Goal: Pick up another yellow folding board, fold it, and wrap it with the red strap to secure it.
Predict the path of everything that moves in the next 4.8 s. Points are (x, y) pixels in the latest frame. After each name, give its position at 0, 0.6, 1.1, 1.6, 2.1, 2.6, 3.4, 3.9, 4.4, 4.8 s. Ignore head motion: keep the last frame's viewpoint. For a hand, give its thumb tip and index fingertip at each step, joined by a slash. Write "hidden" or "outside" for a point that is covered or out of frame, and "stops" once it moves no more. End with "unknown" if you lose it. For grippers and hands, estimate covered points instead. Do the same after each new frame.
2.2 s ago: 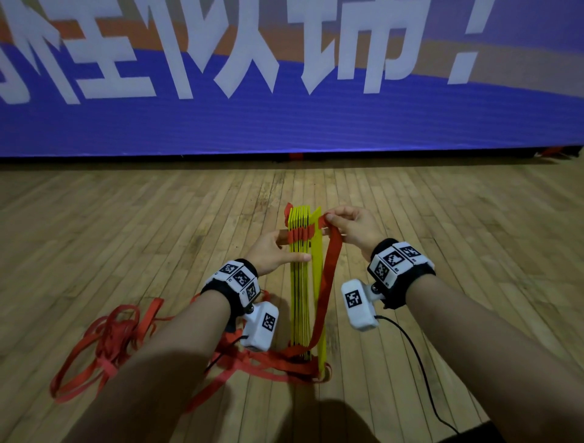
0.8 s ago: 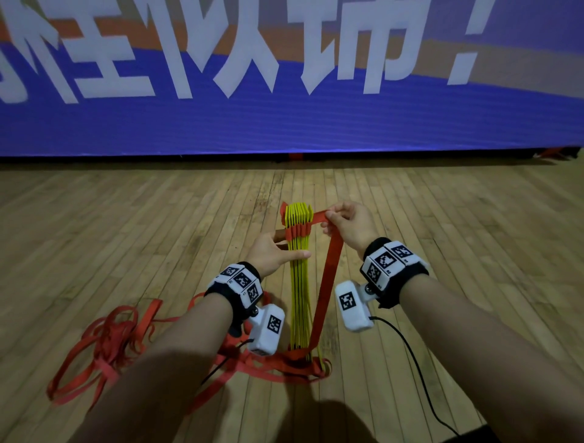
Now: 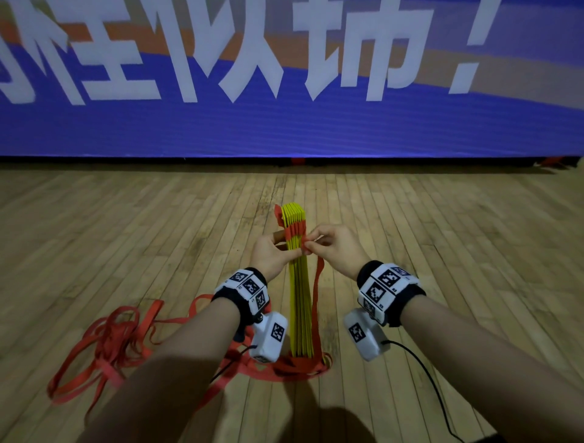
stack of yellow folding boards: (298, 279) (295, 278) (301, 280) (304, 274) (308, 276) (317, 288) (330, 290) (327, 285) (318, 276) (313, 267)
long red strap: (317, 288) (324, 289) (327, 288) (331, 289) (337, 296) (349, 312) (329, 300) (321, 297) (311, 289) (309, 288)
left hand: (308, 249)/(302, 238) (304, 251)/(300, 238) (301, 245)/(302, 231) (299, 232)/(299, 219) (294, 227)/(297, 213) (302, 241)/(307, 224) (315, 234)/(306, 232) (317, 238)/(305, 228) (306, 228)/(290, 221) (313, 242)/(304, 236)
right hand: (305, 242)/(303, 244) (313, 236)/(306, 234) (325, 221)/(305, 238) (321, 248)/(322, 260) (312, 257)/(307, 249) (324, 279)/(316, 281) (321, 263)/(322, 269) (315, 270)/(317, 265) (316, 280)/(315, 277) (314, 262)/(314, 256)

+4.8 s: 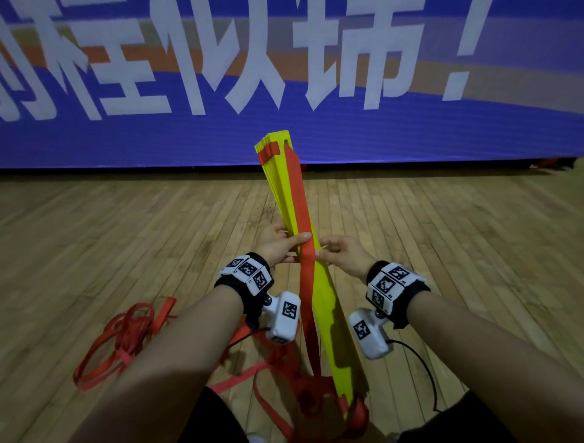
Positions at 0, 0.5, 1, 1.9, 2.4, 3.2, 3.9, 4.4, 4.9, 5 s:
stack of yellow folding boards: (310, 256) (297, 246) (283, 243) (292, 244) (302, 232) (299, 224) (299, 220) (296, 208) (303, 208) (303, 201)
long red strap: (307, 274) (304, 272) (319, 261) (320, 271) (328, 266) (325, 265) (328, 265) (326, 260) (329, 258) (332, 258)
left hand: (309, 234)/(301, 229) (295, 225)/(284, 221) (279, 221)/(270, 216) (286, 221)/(281, 223) (301, 237)/(299, 228) (313, 242)/(300, 233) (323, 251)/(305, 224) (320, 243)/(311, 235) (323, 245)/(315, 229) (328, 249)/(319, 227)
right hand: (311, 252)/(311, 247) (306, 256)/(302, 261) (319, 264)/(325, 269) (317, 273)/(322, 278) (323, 263)/(323, 265) (315, 261)/(310, 249) (322, 266)/(325, 266) (323, 261)/(319, 256) (326, 259)/(318, 252) (329, 258)/(321, 245)

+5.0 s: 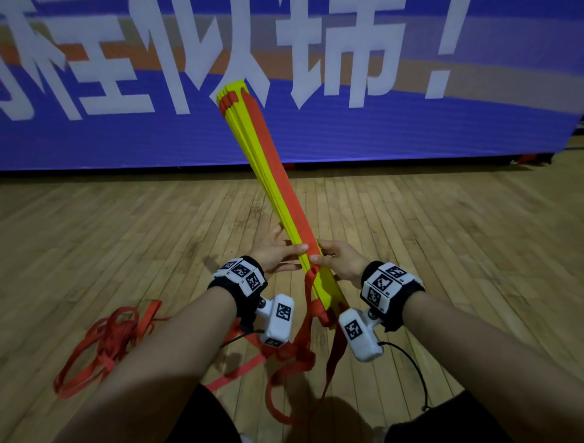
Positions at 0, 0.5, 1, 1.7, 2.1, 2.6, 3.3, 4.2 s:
stack of yellow folding boards: (283, 199) (287, 197) (280, 196) (266, 187) (263, 175) (248, 163) (234, 182) (228, 185)
long red strap: (313, 256) (316, 255) (312, 256) (311, 259) (312, 264) (305, 266) (318, 266) (326, 272)
left hand: (309, 247)/(300, 224) (312, 249)/(305, 234) (307, 242)/(300, 232) (302, 239)/(292, 229) (300, 237)/(289, 224) (295, 232)/(280, 218) (287, 229)/(277, 220) (282, 229)/(270, 220)
right hand: (309, 255)/(302, 243) (311, 254)/(305, 242) (325, 236)/(321, 245) (303, 264)/(314, 264) (308, 255)/(314, 252) (307, 249)/(297, 258) (312, 255)/(314, 267) (321, 262)/(328, 268)

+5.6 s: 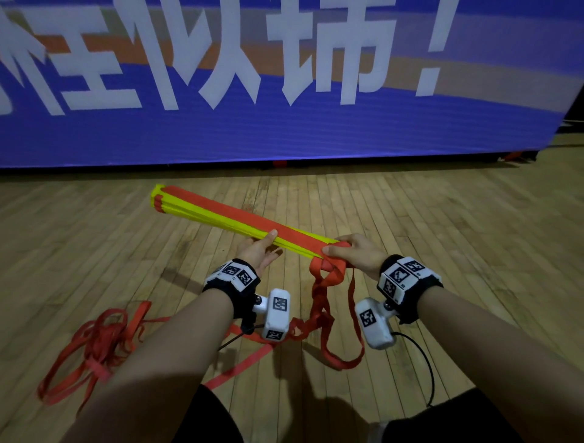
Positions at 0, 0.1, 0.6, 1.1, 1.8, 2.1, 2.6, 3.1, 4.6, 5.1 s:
stack of yellow folding boards: (248, 225) (258, 235) (273, 253) (279, 300) (303, 310) (302, 311) (299, 310) (298, 309) (289, 309) (290, 310)
long red strap: (326, 270) (327, 270) (328, 274) (336, 274) (336, 275) (333, 274) (326, 275) (321, 275) (319, 280) (309, 282)
left hand: (275, 232)/(272, 232) (277, 238)/(274, 243) (300, 244)/(296, 240) (315, 257)/(317, 235) (315, 248)/(313, 230) (317, 258)/(308, 221) (308, 253)/(296, 219) (302, 250)/(288, 216) (281, 243)/(271, 215) (281, 247)/(272, 216)
right hand: (322, 251)/(324, 253) (322, 250)/(325, 254) (320, 246)/(325, 246) (311, 251)/(313, 236) (317, 236)/(321, 233) (315, 235)/(324, 236) (314, 244)/(324, 233) (324, 241)/(329, 247) (317, 252)/(321, 260) (318, 249)/(316, 267)

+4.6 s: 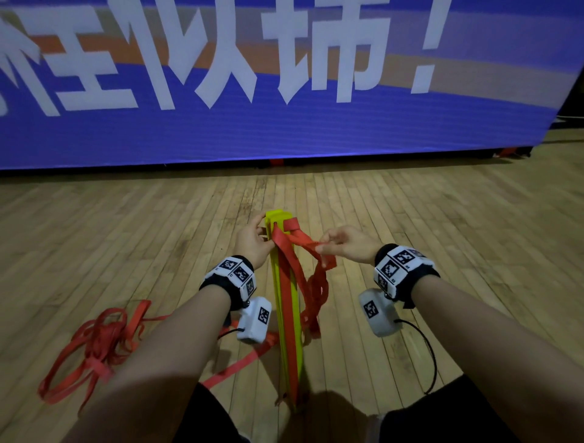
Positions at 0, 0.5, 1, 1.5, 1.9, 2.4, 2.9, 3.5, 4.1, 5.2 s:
long red strap: (317, 274) (307, 277) (308, 268) (332, 274) (321, 273) (321, 274) (319, 273) (323, 273) (323, 273) (318, 275)
left hand: (279, 239)/(268, 211) (279, 242)/(269, 212) (286, 243)/(277, 213) (275, 238)/(273, 219) (285, 246)/(284, 220) (294, 254)/(287, 218) (303, 252)/(289, 220) (303, 248)/(292, 222) (307, 243)/(290, 223) (295, 228)/(285, 220)
right hand: (314, 247)/(318, 254) (315, 244)/(313, 261) (306, 243)/(310, 250) (321, 241)/(316, 252) (306, 240)/(298, 241) (307, 241)/(307, 253) (306, 241)/(309, 249) (306, 229)/(309, 230) (309, 218)/(323, 217) (303, 242)/(307, 247)

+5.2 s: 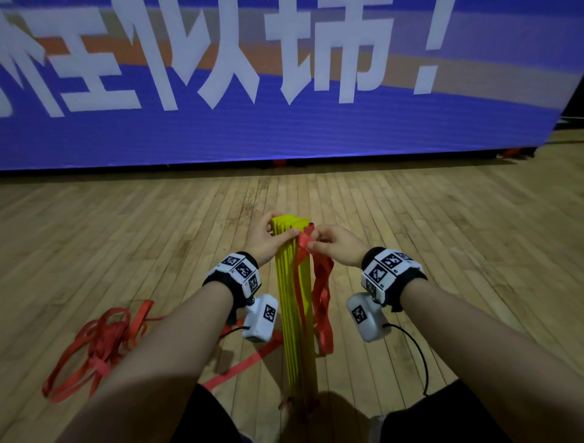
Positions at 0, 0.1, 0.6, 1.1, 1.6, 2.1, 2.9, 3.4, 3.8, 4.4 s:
left hand: (298, 228)/(288, 221) (297, 228)/(288, 221) (301, 228)/(306, 208) (309, 246)/(307, 216) (307, 249)/(300, 212) (304, 248)/(303, 210) (306, 251)/(310, 217) (303, 252)/(308, 216) (303, 251)/(308, 218) (294, 251)/(308, 227)
right hand: (306, 243)/(310, 247) (309, 238)/(314, 241) (313, 228)/(310, 228) (310, 227)/(308, 227) (310, 230)/(301, 219) (307, 236)/(316, 227) (319, 234)/(309, 225) (314, 238)/(304, 227) (309, 232)/(311, 231) (315, 227)/(309, 240)

